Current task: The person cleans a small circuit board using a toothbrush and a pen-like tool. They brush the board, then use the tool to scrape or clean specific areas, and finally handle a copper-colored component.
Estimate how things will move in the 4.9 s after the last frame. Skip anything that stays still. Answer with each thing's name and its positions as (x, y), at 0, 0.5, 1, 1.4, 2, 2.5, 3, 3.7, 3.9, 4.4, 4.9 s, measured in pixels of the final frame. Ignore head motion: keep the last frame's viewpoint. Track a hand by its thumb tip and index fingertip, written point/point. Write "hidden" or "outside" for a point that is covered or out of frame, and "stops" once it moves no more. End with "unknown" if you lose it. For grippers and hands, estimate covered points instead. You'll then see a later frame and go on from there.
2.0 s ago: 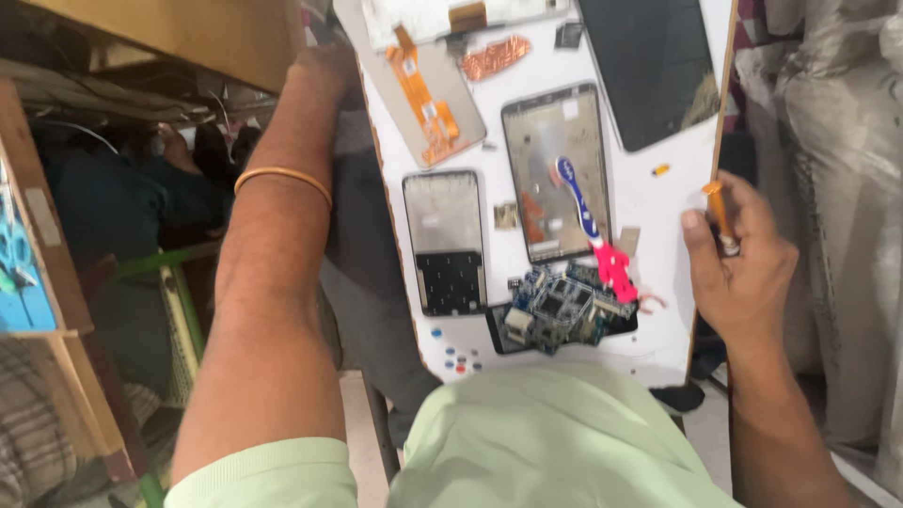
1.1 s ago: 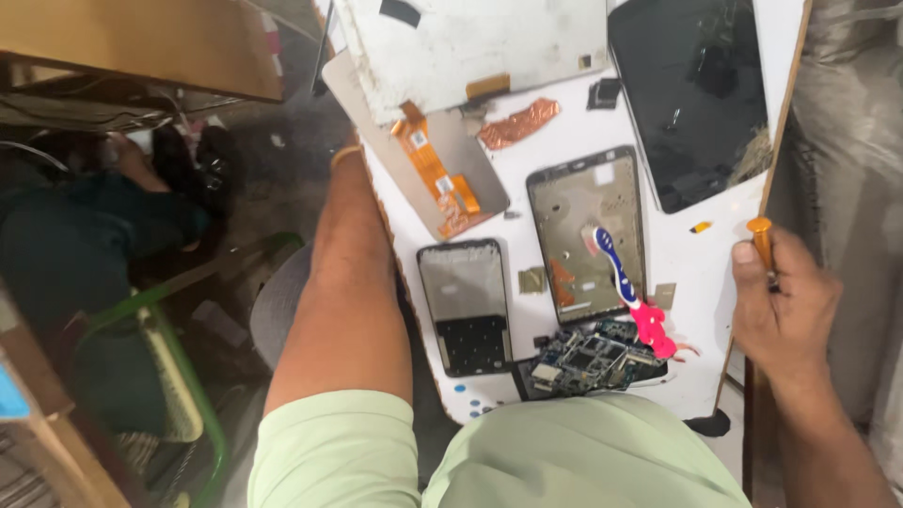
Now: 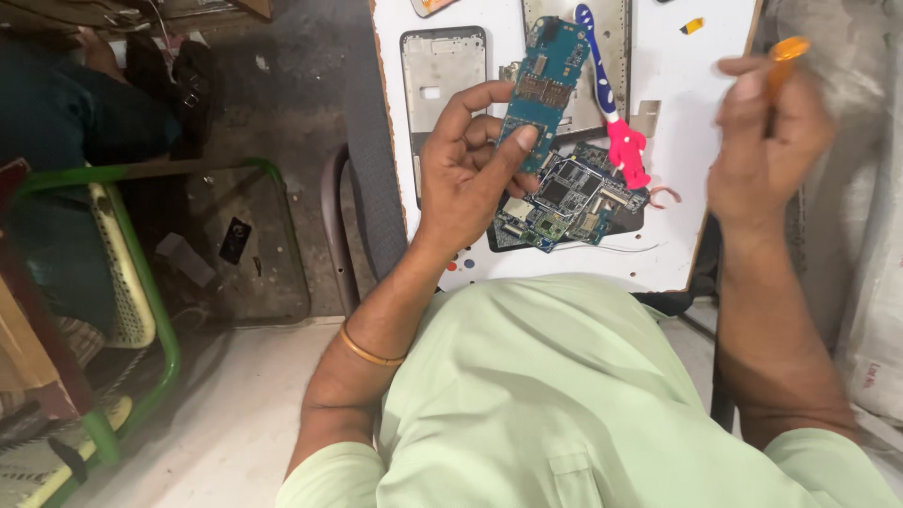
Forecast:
teal circuit board with white keypad: (542, 93) (610, 134) (646, 97) (656, 93) (683, 88) (670, 89) (619, 119) (498, 116) (503, 117) (533, 132) (570, 170)
orange pen-like screwdriver: (779, 76) (682, 118) (720, 98) (743, 93) (761, 93) (755, 95) (677, 134) (678, 97) (662, 95) (707, 88) (666, 124)
blue and pink toothbrush: (610, 107) (610, 107) (610, 107) (610, 107) (610, 107) (610, 107) (617, 115) (631, 130) (619, 124) (598, 133) (598, 133)
left hand: (527, 138)/(512, 91) (574, 164)/(561, 131) (525, 216)/(502, 141) (562, 212)/(536, 118) (599, 259)/(619, 216) (579, 226)/(582, 171) (573, 180)/(551, 126) (491, 130)/(492, 118) (494, 135)/(492, 104) (515, 151)/(519, 117) (546, 171)/(558, 164)
right hand: (743, 76)/(720, 84) (633, 138)/(630, 125) (687, 112)/(669, 101) (685, 90)/(688, 86) (723, 74)/(740, 102) (711, 74)/(728, 101) (640, 148)/(690, 68) (630, 118)/(646, 78) (629, 118)/(642, 82) (673, 124)/(652, 112) (621, 153)/(614, 123)

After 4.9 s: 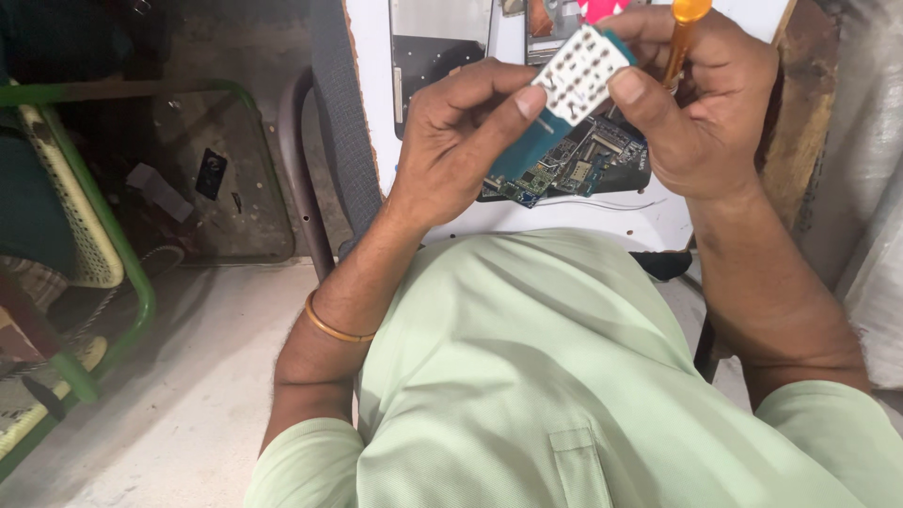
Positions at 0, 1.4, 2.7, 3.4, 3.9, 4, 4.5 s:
teal circuit board with white keypad: (560, 102) (556, 78) (559, 66) (552, 74) (539, 82) (546, 77) (568, 64)
orange pen-like screwdriver: (681, 42) (653, 71) (656, 60) (652, 68) (638, 84) (647, 77) (670, 66)
left hand: (532, 102)/(547, 95) (547, 99)/(554, 85) (547, 108)/(546, 46) (546, 100)/(548, 80) (538, 102)/(539, 95) (539, 105)/(541, 91) (538, 105)/(539, 59)
right hand: (624, 79)/(617, 41) (596, 87)/(602, 89) (604, 85)/(600, 71) (587, 97)/(600, 86) (576, 108)/(585, 100) (577, 103)/(586, 92) (599, 92)/(610, 77)

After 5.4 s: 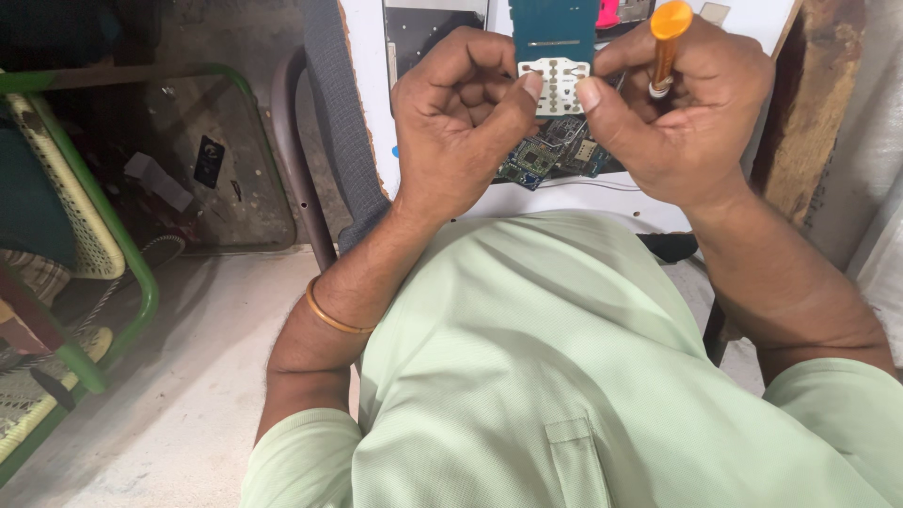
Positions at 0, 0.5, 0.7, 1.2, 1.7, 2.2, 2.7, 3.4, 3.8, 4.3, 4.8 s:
teal circuit board with white keypad: (555, 49) (547, 51) (553, 37) (558, 38) (578, 39) (574, 37) (574, 38) (562, 44) (584, 33) (561, 38) (578, 33)
orange pen-like screwdriver: (666, 55) (660, 52) (664, 39) (667, 41) (666, 35) (667, 35) (655, 32) (650, 36) (660, 33) (647, 36) (654, 35)
left hand: (533, 81)/(529, 70) (518, 76)/(521, 73) (520, 72)/(528, 52) (523, 80)/(528, 59) (548, 96)/(543, 77) (551, 90)/(549, 61) (545, 94)/(545, 67) (538, 95)/(535, 78) (551, 105)/(552, 64) (533, 93)/(532, 71) (545, 99)/(543, 59)
right hand: (589, 83)/(603, 71) (585, 82)/(598, 66) (593, 71)/(602, 41) (594, 75)/(609, 45) (590, 73)/(623, 51) (586, 71)/(619, 45) (577, 78)/(617, 52) (576, 83)/(605, 53) (589, 74)/(608, 54) (580, 84)/(598, 53) (579, 76)/(596, 45)

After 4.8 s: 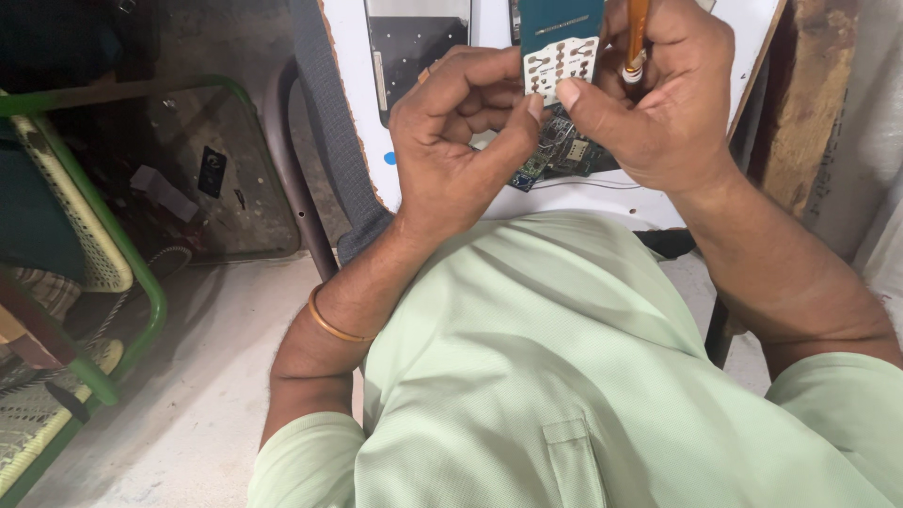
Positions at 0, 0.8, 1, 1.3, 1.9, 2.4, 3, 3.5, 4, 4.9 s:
teal circuit board with white keypad: (560, 37) (546, 28) (548, 30) (551, 29) (558, 31) (536, 28) (539, 29) (540, 37) (553, 31) (545, 32)
left hand: (530, 103)/(525, 64) (520, 95)/(515, 49) (521, 95)/(516, 50) (523, 96)/(518, 54) (525, 100)/(522, 59) (513, 85)/(506, 46) (513, 88)/(507, 51) (524, 97)/(513, 62) (526, 98)/(516, 48) (511, 92)/(513, 66)
right hand: (563, 79)/(579, 47) (580, 69)/(575, 36) (579, 66)/(578, 35) (580, 64)/(582, 46) (583, 62)/(586, 45) (575, 70)/(567, 40) (575, 66)/(575, 38) (577, 73)/(583, 55) (580, 65)/(586, 49) (572, 67)/(581, 59)

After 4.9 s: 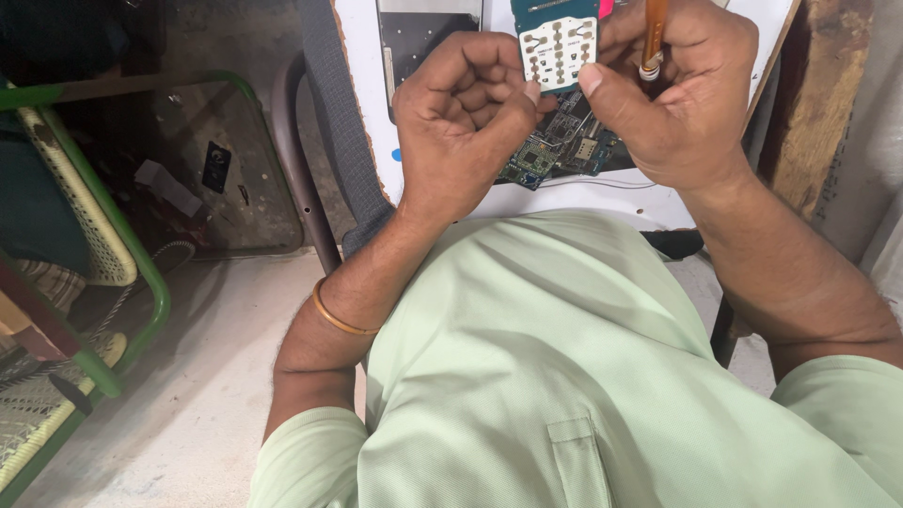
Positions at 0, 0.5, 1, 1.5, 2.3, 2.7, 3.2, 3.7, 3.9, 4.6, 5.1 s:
orange pen-like screwdriver: (653, 35) (647, 38) (642, 39) (643, 39) (637, 34) (642, 34) (641, 33) (641, 34) (643, 31) (645, 11) (626, 21)
left hand: (521, 91)/(523, 64) (524, 91)/(521, 75) (520, 83)/(515, 79) (521, 83)/(516, 76) (530, 83)/(519, 89) (537, 87)/(526, 89) (544, 92)/(529, 98) (543, 91)/(528, 97) (547, 92)/(533, 95) (522, 75)/(519, 72) (508, 85)/(511, 88)
right hand: (583, 66)/(592, 58) (584, 75)/(594, 50) (579, 76)/(586, 51) (578, 81)/(588, 53) (571, 84)/(586, 49) (571, 78)/(585, 48) (575, 74)/(587, 52) (576, 78)/(592, 60) (581, 80)/(590, 53) (608, 51)/(599, 60) (589, 61)/(586, 67)

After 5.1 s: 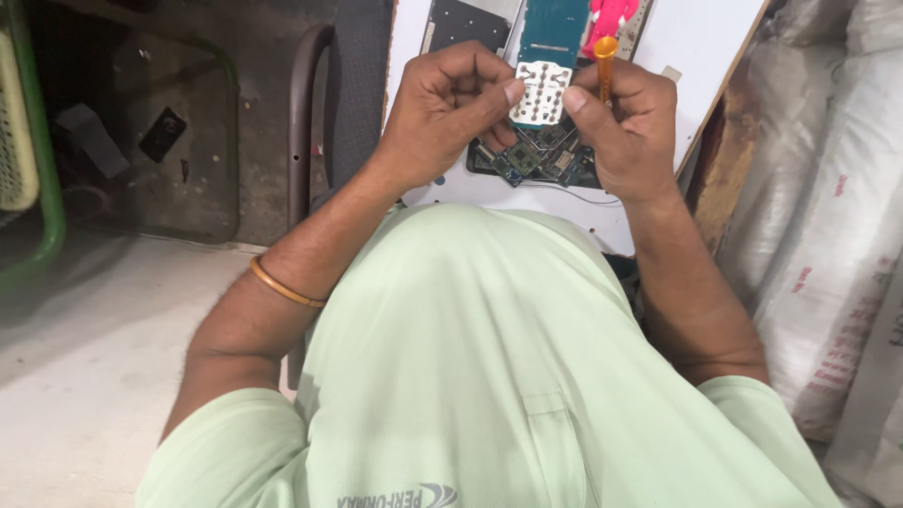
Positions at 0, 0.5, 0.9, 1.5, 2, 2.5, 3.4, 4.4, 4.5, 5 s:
teal circuit board with white keypad: (549, 56) (544, 73) (543, 75) (535, 78) (533, 77) (542, 79) stops
left hand: (517, 88)/(515, 94) (520, 100)/(515, 108) (507, 88)/(514, 76) (520, 97)/(522, 64) (519, 98)/(518, 59) (512, 97)/(527, 78) (504, 90)/(526, 79) (505, 95)/(524, 73) (505, 95)/(525, 67) (537, 123)/(532, 55)
right hand: (575, 92)/(569, 100) (572, 85)/(576, 89) (575, 90)/(573, 85) (583, 77)/(570, 84) (583, 75)/(569, 77) (581, 78)/(577, 82) (580, 78)/(577, 78) (590, 83)/(580, 86) (586, 85)/(576, 87) (569, 105)/(567, 92)

